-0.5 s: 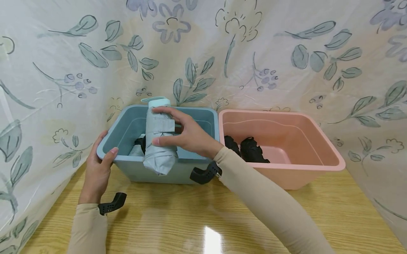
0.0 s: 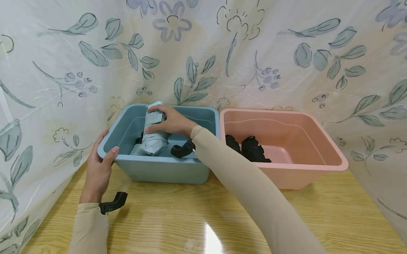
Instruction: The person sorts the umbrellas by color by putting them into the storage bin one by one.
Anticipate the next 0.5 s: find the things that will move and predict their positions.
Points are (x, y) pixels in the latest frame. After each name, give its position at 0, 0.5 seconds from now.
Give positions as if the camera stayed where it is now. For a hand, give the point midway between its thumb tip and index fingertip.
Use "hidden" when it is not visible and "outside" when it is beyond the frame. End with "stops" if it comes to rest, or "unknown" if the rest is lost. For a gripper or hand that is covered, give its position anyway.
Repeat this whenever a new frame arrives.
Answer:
light blue folded umbrella: (155, 130) (155, 139)
right hand: (147, 120) (147, 132)

